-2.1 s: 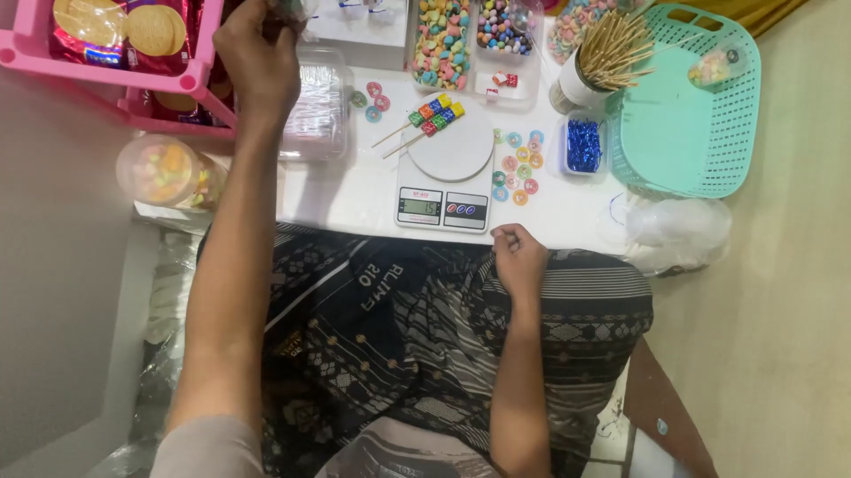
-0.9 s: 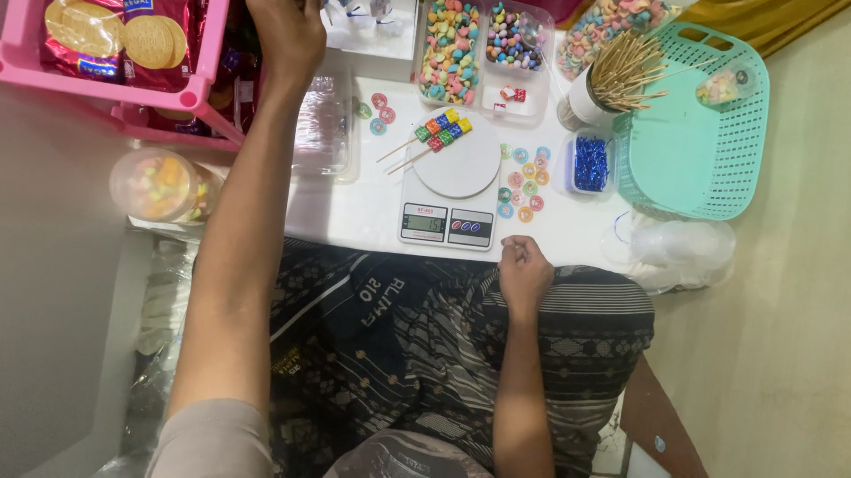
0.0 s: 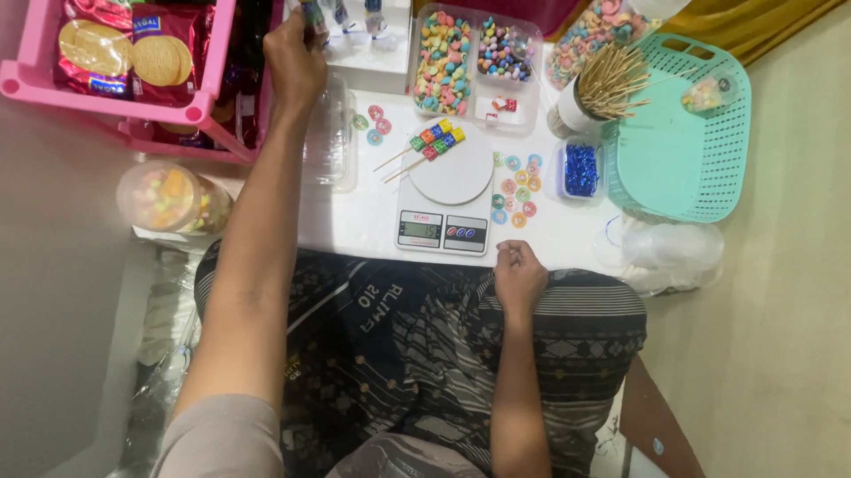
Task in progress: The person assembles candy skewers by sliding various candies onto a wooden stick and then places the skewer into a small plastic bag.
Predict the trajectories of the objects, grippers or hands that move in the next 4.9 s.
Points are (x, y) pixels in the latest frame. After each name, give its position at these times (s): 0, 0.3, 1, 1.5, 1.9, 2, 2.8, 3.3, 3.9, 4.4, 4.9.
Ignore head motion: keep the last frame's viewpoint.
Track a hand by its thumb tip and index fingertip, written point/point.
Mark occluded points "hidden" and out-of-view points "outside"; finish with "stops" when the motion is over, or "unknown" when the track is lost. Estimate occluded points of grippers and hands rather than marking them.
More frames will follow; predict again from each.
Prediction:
plastic-wrapped dice candy skewer: (312, 16) (314, 20) (311, 19) (313, 14) (319, 22) (308, 22) (303, 18) (316, 20) (313, 147) (338, 227) (346, 249)
left hand: (310, 43)/(316, 20) (314, 44)/(316, 15) (300, 83)/(302, 76) (324, 44)/(301, 11) (322, 44)/(320, 32) (315, 42)/(310, 37) (300, 49)/(305, 28) (313, 51)/(321, 8) (352, 160)/(323, 137) (373, 239)/(353, 211) (378, 261)/(364, 226)
right hand: (505, 250)/(500, 249) (505, 248)/(499, 246) (502, 249)/(497, 247) (504, 250)/(499, 247) (504, 248)/(500, 246) (505, 248)/(501, 245) (503, 247)/(498, 246) (501, 248)/(496, 245) (506, 245)/(501, 243) (502, 223)/(508, 212) (501, 217)/(502, 213)

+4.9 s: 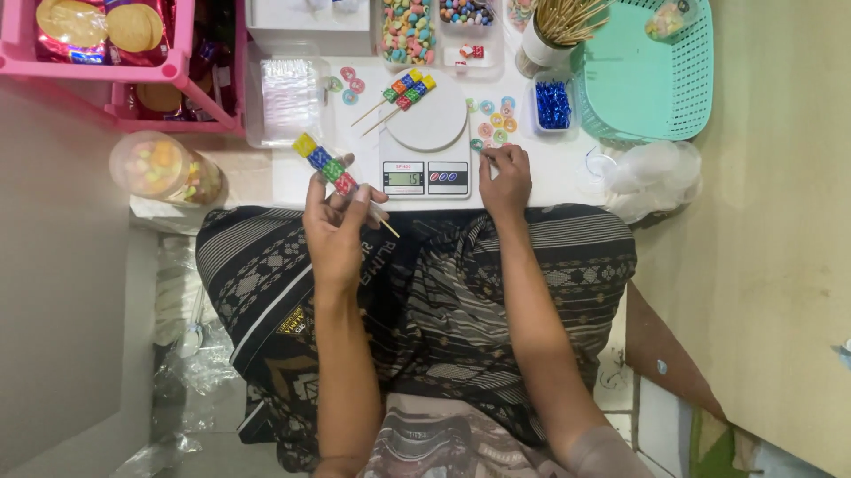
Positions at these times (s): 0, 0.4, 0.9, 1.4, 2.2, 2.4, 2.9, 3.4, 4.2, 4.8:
plastic-wrapped dice candy skewer: (330, 169) (333, 185) (336, 189) (336, 191) (383, 201) (397, 201) (417, 198) (419, 192) (411, 189) (402, 191)
left hand: (364, 187)/(347, 157) (368, 204)/(354, 176) (372, 211)/(357, 182) (372, 213)/(357, 186) (410, 233)/(399, 201) (417, 232)/(408, 205) (412, 217)/(419, 195) (412, 214)/(408, 191) (412, 212)/(408, 212) (392, 207)/(396, 203)
right hand: (483, 159)/(483, 154) (505, 162)/(505, 155) (499, 167)/(505, 158) (507, 156)/(520, 148) (511, 154)/(513, 151) stops

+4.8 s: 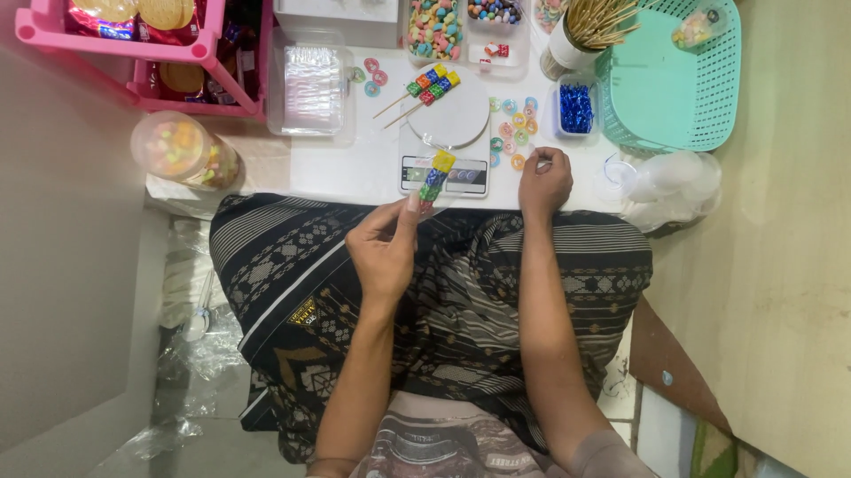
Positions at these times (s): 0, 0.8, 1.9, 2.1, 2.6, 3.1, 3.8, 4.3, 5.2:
plastic-wrapped dice candy skewer: (432, 183) (425, 176) (436, 179) (437, 180) (437, 179) (437, 178) (435, 176) (447, 184) (463, 190)
round pink sticker: (531, 150) (531, 150) (531, 150) (531, 150) (531, 150) (526, 156) (536, 157) (516, 201) (512, 197)
left hand: (418, 199)/(421, 196) (407, 194)/(419, 190) (421, 196)/(428, 192) (421, 196)/(429, 193) (420, 196)/(428, 193) (420, 194)/(428, 192) (420, 192)/(426, 189) (437, 206)/(438, 194) (448, 212)/(447, 200)
right hand: (535, 157)/(537, 156) (533, 159)/(536, 156) (535, 159)/(538, 158) (536, 159)/(540, 157) (532, 162)/(525, 156) (534, 164)/(519, 157) (539, 163)/(544, 151) (526, 201)/(520, 204) (513, 198)/(534, 187)

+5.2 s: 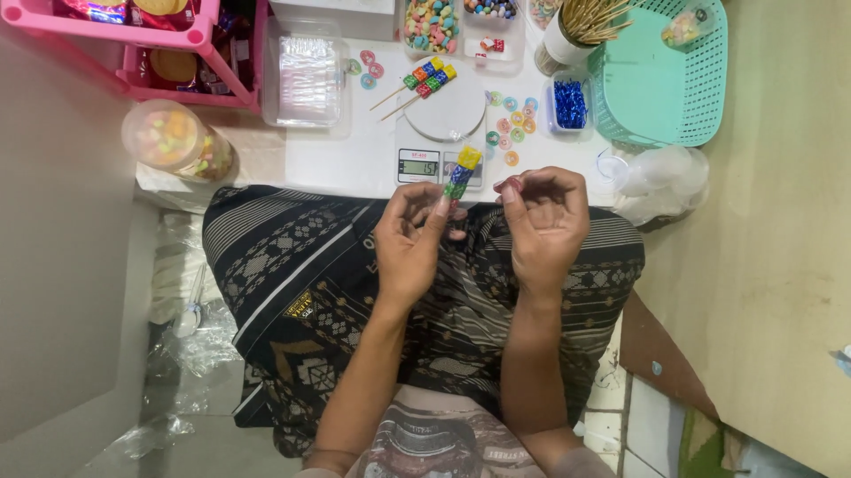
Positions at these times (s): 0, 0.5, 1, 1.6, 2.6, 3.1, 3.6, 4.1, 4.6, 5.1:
plastic-wrapped dice candy skewer: (459, 179) (465, 183) (465, 185) (465, 189) (471, 199) (456, 203) (453, 202) (457, 204) (450, 202) (444, 202)
round pink sticker: (509, 185) (473, 192) (471, 200) (464, 203) (471, 212) (459, 217) (456, 217) (459, 217) (452, 216) (446, 216)
left hand: (445, 201)/(444, 190) (448, 202)/(441, 169) (453, 207)/(454, 185) (457, 211)/(465, 185) (476, 216)/(472, 194) (457, 204)/(456, 201) (455, 201)/(453, 205) (457, 202)/(454, 208) (447, 200)/(446, 205) (445, 197)/(441, 207)
right hand: (509, 187)/(531, 175) (479, 192)/(484, 178) (478, 194)/(476, 186) (467, 196)/(469, 187) (475, 192)/(482, 189) (461, 208)/(465, 192) (456, 214)/(462, 189) (458, 209)/(460, 195) (450, 213)/(452, 194) (443, 230)/(449, 197)

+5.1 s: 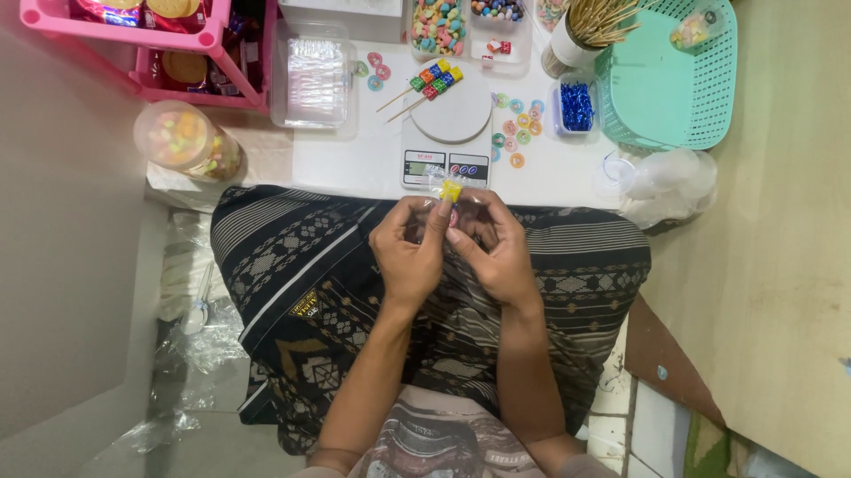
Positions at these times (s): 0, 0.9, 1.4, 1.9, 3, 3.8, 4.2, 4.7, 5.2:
plastic-wrapped dice candy skewer: (449, 204) (462, 199) (469, 211) (477, 202) outside outside outside outside outside
round pink sticker: (452, 218) (460, 210) (468, 223) (469, 218) hidden hidden hidden hidden hidden
left hand: (450, 199)/(447, 209) (469, 207)/(461, 198) (474, 223)/(466, 204) (475, 224)/(462, 203) (342, 20)/outside outside outside outside outside
right hand: (449, 232)/(455, 199) (470, 208)/(462, 194) (474, 204)/(474, 194) (479, 201)/(479, 191) (492, 204)/(487, 202) stops

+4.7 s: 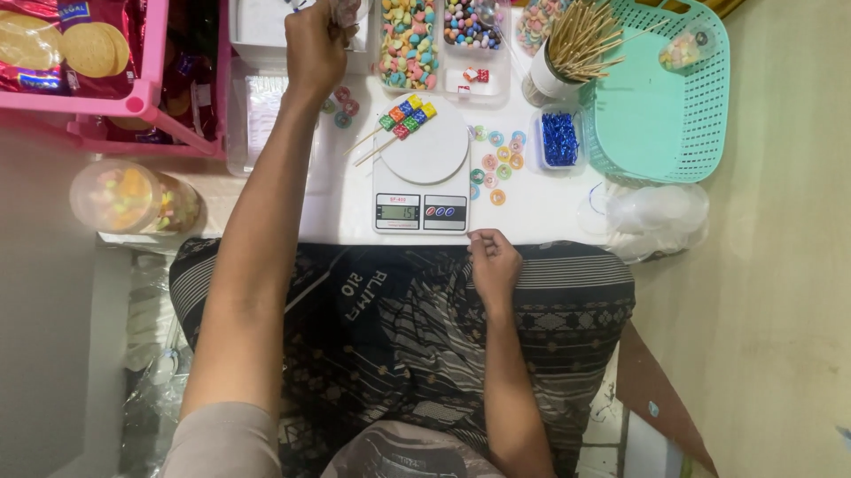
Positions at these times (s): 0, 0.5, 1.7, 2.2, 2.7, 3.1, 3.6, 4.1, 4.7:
left hand: (336, 30)/(349, 21) (349, 20)/(348, 17) (345, 37)/(344, 29) (348, 80)/(337, 54) (372, 193)/(378, 185) (368, 196)/(369, 180) (370, 195)/(373, 176) (368, 198)/(372, 178) (327, 187)/(323, 170)
right hand: (476, 240)/(471, 237) (476, 239)/(472, 236) (475, 241)/(471, 238) (475, 241)/(472, 237) (479, 239)/(473, 236) (475, 233)/(473, 228) (583, 146)/(577, 140) (552, 153)/(553, 147) (560, 145)/(561, 142)

